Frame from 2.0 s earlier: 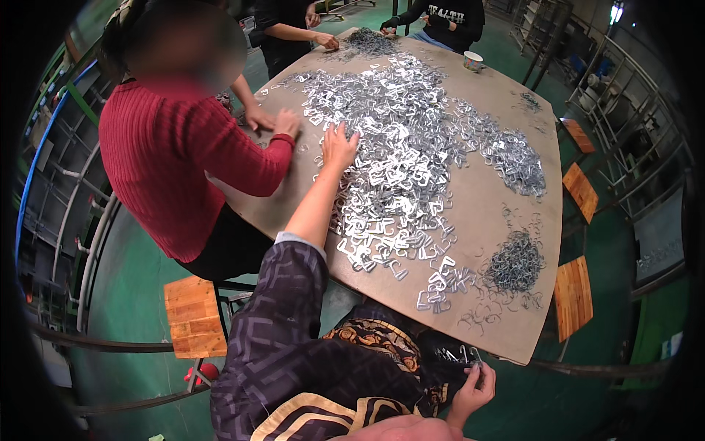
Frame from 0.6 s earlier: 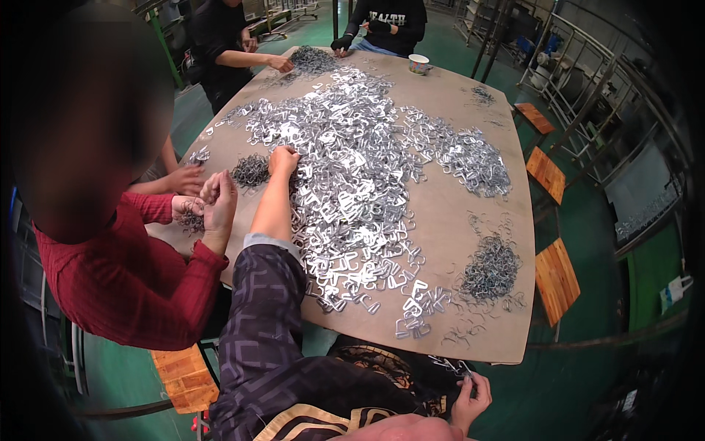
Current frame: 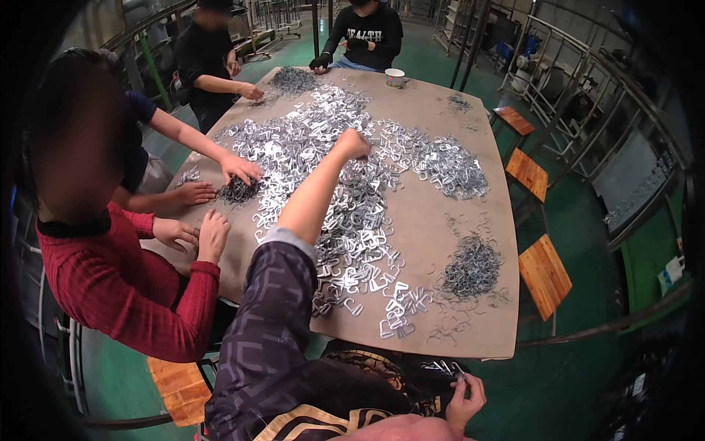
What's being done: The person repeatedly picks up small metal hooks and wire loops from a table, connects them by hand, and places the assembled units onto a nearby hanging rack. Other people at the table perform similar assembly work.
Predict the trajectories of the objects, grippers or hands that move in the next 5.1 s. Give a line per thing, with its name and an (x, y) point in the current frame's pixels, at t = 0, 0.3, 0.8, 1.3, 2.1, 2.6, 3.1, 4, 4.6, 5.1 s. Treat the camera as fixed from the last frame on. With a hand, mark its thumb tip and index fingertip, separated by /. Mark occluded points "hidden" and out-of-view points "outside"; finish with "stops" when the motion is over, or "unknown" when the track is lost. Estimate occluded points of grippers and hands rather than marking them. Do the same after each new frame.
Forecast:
chain of linked metal hooks: (443, 368) (445, 370) (442, 373) (434, 374) (433, 375) (432, 371) (436, 368) (412, 374) (418, 365) (425, 361)
silver metal hook: hidden hidden hidden hidden hidden hidden hidden (403, 326) (441, 352) (431, 361)
left hand: (368, 152)/(365, 147) (384, 111)/(377, 100) (311, 234)/(287, 219) (368, 242)/(343, 218) (395, 289)/(397, 286) (429, 301)/(425, 298) (429, 366)/(430, 362) (413, 380)/(413, 376) (414, 373)/(416, 368) (416, 372)/(420, 366)
right hand: (462, 379)/(463, 376) (463, 381)/(464, 378) (460, 381)/(459, 377) (457, 382)/(456, 378) (449, 384)/(450, 380) (441, 375)/(443, 372) (436, 371)/(439, 366) (406, 334)/(415, 320) (429, 355)/(434, 350) (432, 366)/(433, 363)

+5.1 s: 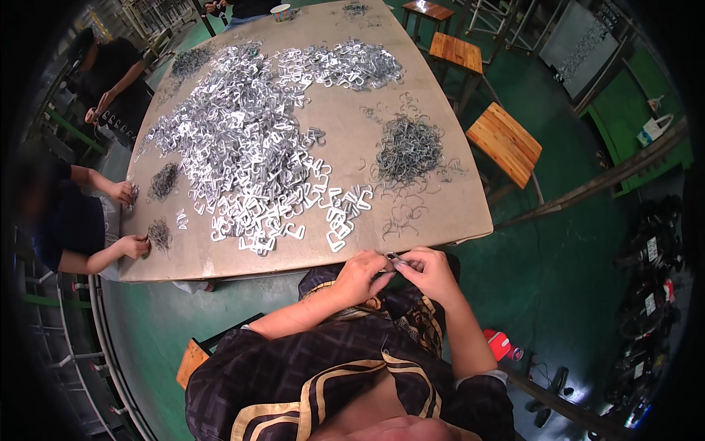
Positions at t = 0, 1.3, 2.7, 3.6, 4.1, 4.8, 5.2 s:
chain of linked metal hooks: (391, 262) (397, 260) (383, 275) (382, 260) (402, 259) (408, 261) (407, 264)
silver metal hook: hidden hidden (364, 203) (397, 223) (412, 245) (414, 250) (412, 253)
left hand: (388, 277)/(388, 270) (384, 199)/(381, 198) (387, 278)/(387, 274) (391, 259)/(390, 251) (396, 259)/(397, 253) (392, 190)/(392, 189) (387, 200)/(386, 198)
right hand: (399, 265)/(401, 262) (408, 262)/(410, 259) (364, 217)/(369, 209) (406, 226)/(404, 226) (421, 251)/(423, 250) (424, 257)/(426, 253) (424, 259)/(424, 255)

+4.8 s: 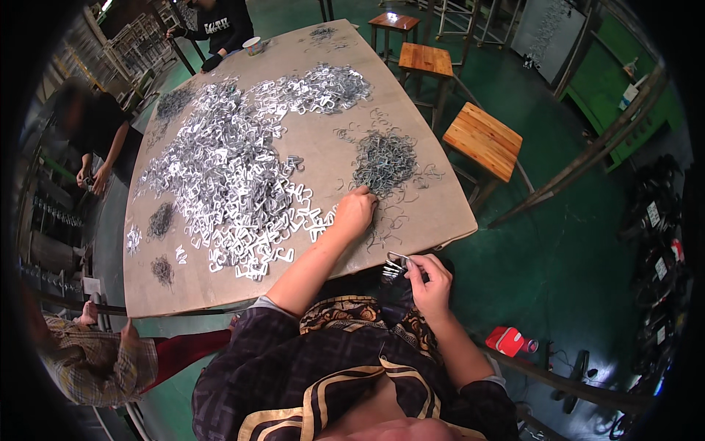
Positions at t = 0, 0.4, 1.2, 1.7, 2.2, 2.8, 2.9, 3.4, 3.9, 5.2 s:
chain of linked metal hooks: (393, 269) (393, 272) (386, 271) (380, 272) (363, 294) (364, 283) (363, 282) (376, 275) (384, 270) (379, 278)
silver metal hook: hidden hidden hidden hidden (341, 219) (376, 251) (377, 256) (383, 267) (390, 265) (390, 265)
left hand: (374, 205)/(373, 203) (370, 215)/(369, 213) (380, 266)/(377, 261) (387, 274)/(383, 269) (375, 296)/(372, 291) (373, 285)/(369, 279) (374, 284)/(369, 278) (377, 286)/(376, 281) (366, 203)/(364, 202) (357, 197)/(354, 195)
right hand: (409, 264)/(410, 260) (409, 265)/(408, 262) (402, 266)/(400, 262) (401, 267)/(400, 266) (333, 251)/(340, 237) (380, 249)/(378, 243) (383, 254)/(381, 249) (388, 271)/(385, 257) (396, 272)/(393, 259) (399, 275)/(397, 260)

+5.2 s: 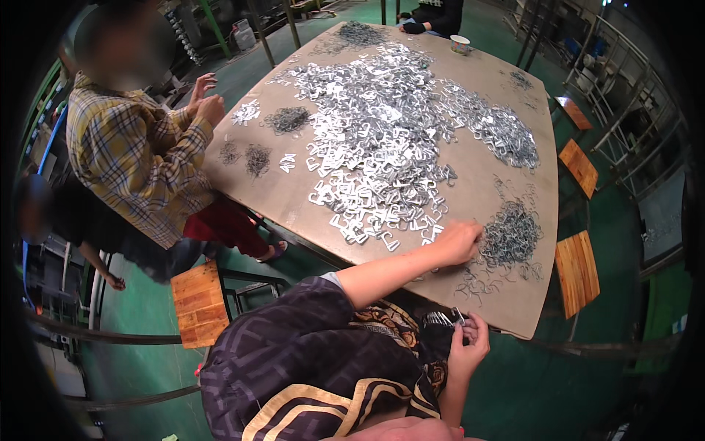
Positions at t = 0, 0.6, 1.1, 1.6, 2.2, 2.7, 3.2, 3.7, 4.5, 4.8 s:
silver metal hook: hidden (466, 264) (466, 264) (466, 264) (465, 261) (468, 264) (472, 296) (485, 308) (490, 317) (481, 324)
left hand: (474, 242)/(473, 238) (445, 313)/(445, 305) (443, 316)/(445, 309) (435, 324)/(436, 320) (435, 325)/(439, 320) (437, 321)/(439, 316) (443, 312)/(443, 306) (445, 257)/(442, 250) (457, 308)/(454, 304) (450, 324)/(452, 317)
right hand: (458, 327)/(468, 316) (450, 319)/(463, 305) (447, 321)/(460, 308) (451, 269)/(454, 266) (456, 271)/(457, 268) (461, 270)/(463, 267) (455, 306)/(458, 301) (466, 317)/(470, 312) (461, 320)/(465, 316) (454, 325)/(457, 320)

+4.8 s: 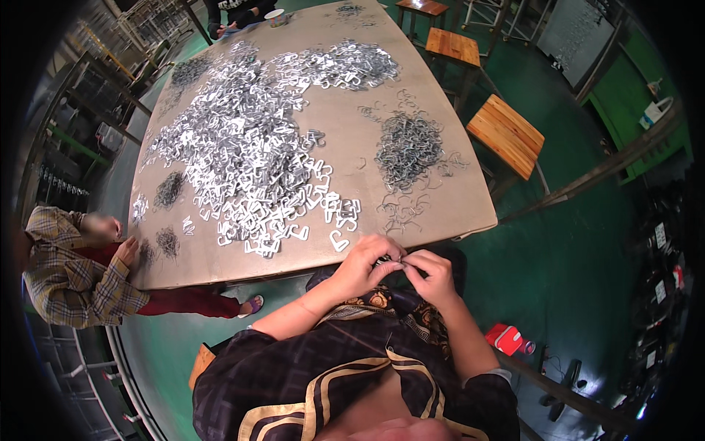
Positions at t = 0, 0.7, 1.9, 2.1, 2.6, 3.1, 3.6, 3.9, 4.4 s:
chain of linked metal hooks: (391, 261) (379, 288) (387, 261) (391, 262) (399, 259) (389, 262) (389, 261) (391, 262) (369, 270)
silver metal hook: (338, 240) (337, 236) (390, 250) (400, 248) (407, 250) (396, 253) (392, 252) (395, 258) hidden
left hand: (399, 267)/(395, 261) (380, 294)/(377, 288) (391, 268)/(384, 262) (386, 253)/(383, 249) (383, 208)/(381, 205) (374, 218)/(372, 213) (387, 264)/(386, 258) (388, 262)/(387, 254) (376, 273)/(372, 270)
right hand: (405, 264)/(405, 258) (343, 249)/(349, 240) (397, 258)/(401, 252) (406, 257)/(410, 252) (410, 258)/(415, 254) (401, 260)/(405, 256) (396, 262)/(400, 256) (394, 266)/(398, 258) (365, 235)/(366, 220)

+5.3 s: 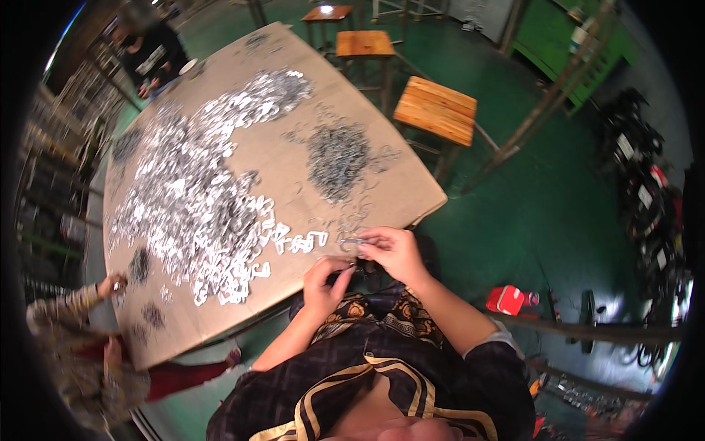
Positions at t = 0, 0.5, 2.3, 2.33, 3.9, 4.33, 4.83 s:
chain of linked metal hooks: (347, 269) (351, 272) (348, 276) (347, 277) (354, 271) (362, 272) (364, 262)
silver metal hook: (352, 243) (348, 255) (353, 273) (353, 273) hidden hidden hidden
silver metal hook: hidden hidden hidden hidden (354, 257) (365, 258) (367, 250)
left hand: (350, 270)/(345, 268) (356, 274)/(352, 270) (349, 282)/(343, 279) (349, 284)/(342, 280) (359, 276)/(354, 271) (335, 218)/(331, 215) (324, 217)/(322, 217)
right hand: (360, 248)/(356, 237) (359, 256)/(357, 247) (361, 277)/(356, 246) (361, 272)/(356, 243) (362, 259)/(359, 241) (374, 260)/(372, 244) (375, 256)/(373, 237)

